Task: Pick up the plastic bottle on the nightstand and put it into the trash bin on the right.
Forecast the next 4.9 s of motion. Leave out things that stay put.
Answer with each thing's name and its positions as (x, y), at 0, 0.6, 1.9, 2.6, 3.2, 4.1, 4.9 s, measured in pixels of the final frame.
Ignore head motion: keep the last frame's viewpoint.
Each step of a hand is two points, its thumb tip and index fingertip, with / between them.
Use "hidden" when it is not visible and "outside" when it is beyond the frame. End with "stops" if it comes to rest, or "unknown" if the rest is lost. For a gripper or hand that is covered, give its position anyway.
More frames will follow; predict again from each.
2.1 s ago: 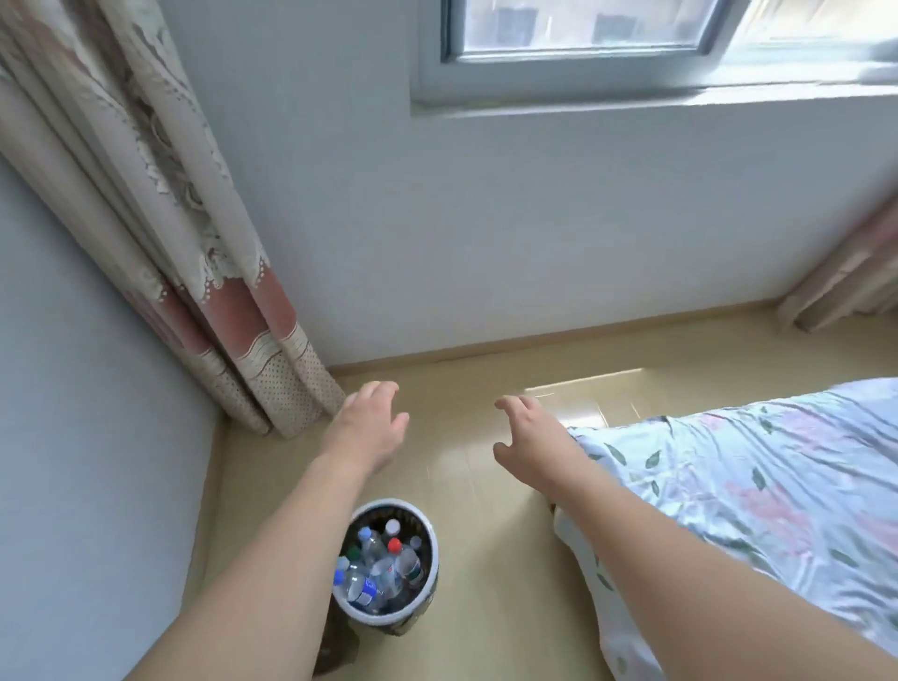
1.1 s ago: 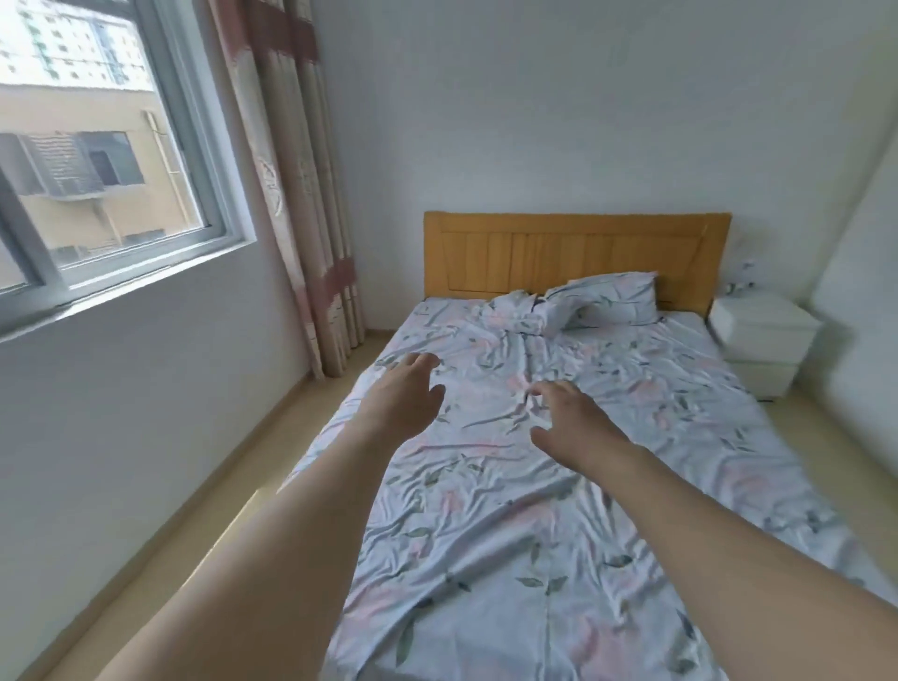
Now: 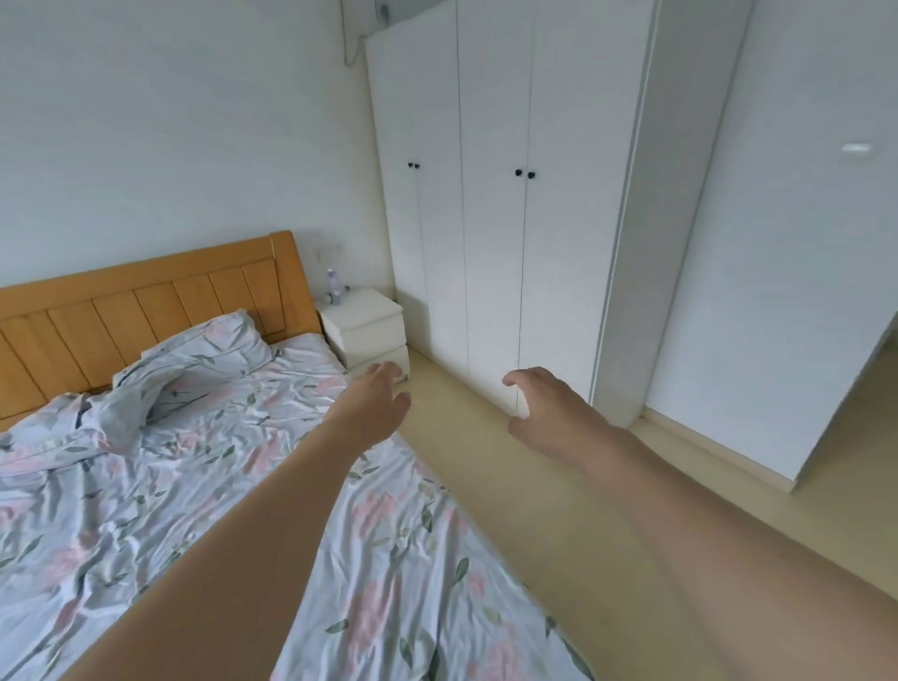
plastic bottle with green cap and green label: hidden hidden (341, 293) (341, 293) (341, 293) (335, 295) (332, 261)
left hand: (407, 390)/(399, 371) (637, 319)/(626, 308) (455, 239)/(446, 239) (372, 231)/(366, 232) (337, 237)/(332, 238) (340, 269)/(336, 271) (322, 259)/(317, 267)
right hand: (515, 417)/(504, 376) (706, 318)/(693, 298) (486, 232)/(477, 225) (403, 228)/(396, 225) (363, 235)/(358, 234) (351, 288)/(348, 291) (327, 256)/(328, 255)

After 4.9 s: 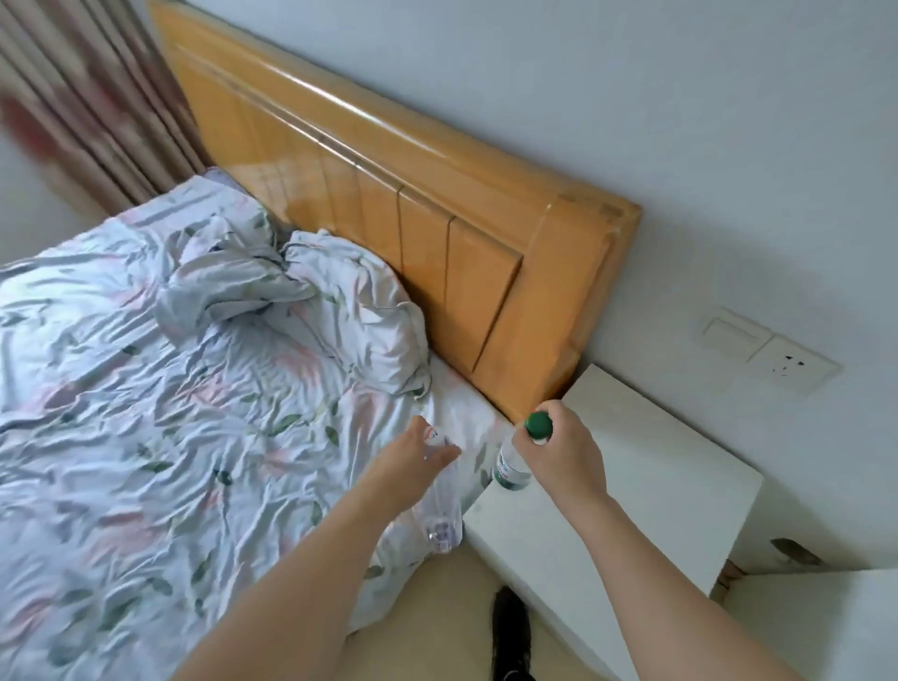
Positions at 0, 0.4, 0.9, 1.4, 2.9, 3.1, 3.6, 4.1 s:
clear plastic bottle with purple label: (439, 498) outside outside hidden hidden hidden hidden hidden
plastic bottle with green cap and green label: (518, 456) (31, 649) outside hidden hidden hidden hidden hidden
left hand: (456, 440)/(431, 432) outside unknown
right hand: (520, 427)/(533, 425) outside outside unknown

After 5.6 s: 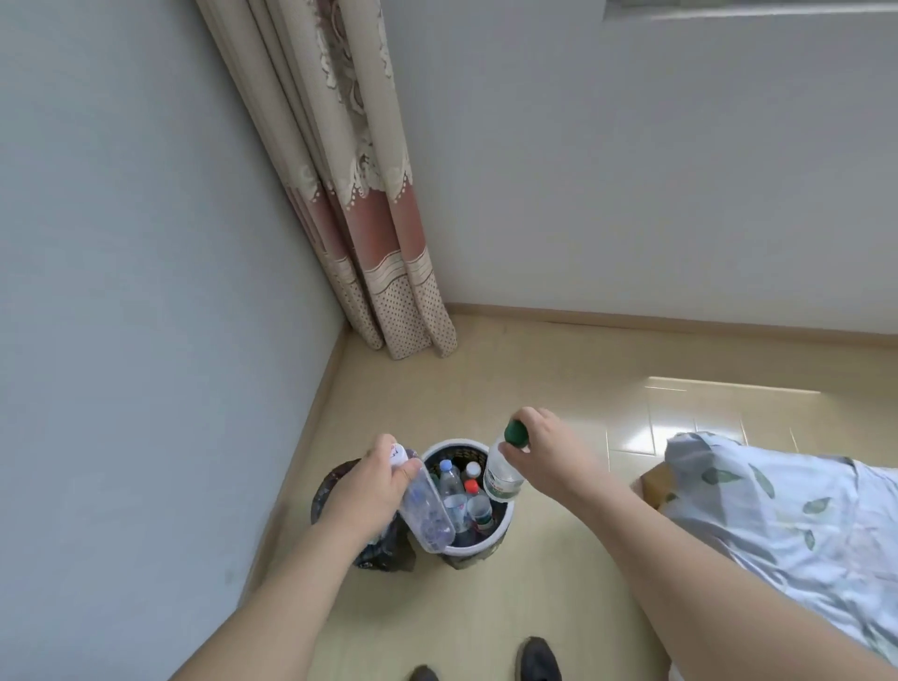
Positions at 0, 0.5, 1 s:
clear plastic bottle with purple label: (422, 506) (447, 487) (447, 491)
plastic bottle with green cap and green label: (505, 466) (476, 455) (473, 453)
left hand: (413, 456)/(396, 461) (446, 469)/(436, 470) (441, 462)/(433, 453)
right hand: (502, 439)/(515, 433) (471, 439)/(477, 434) (464, 442)/(475, 428)

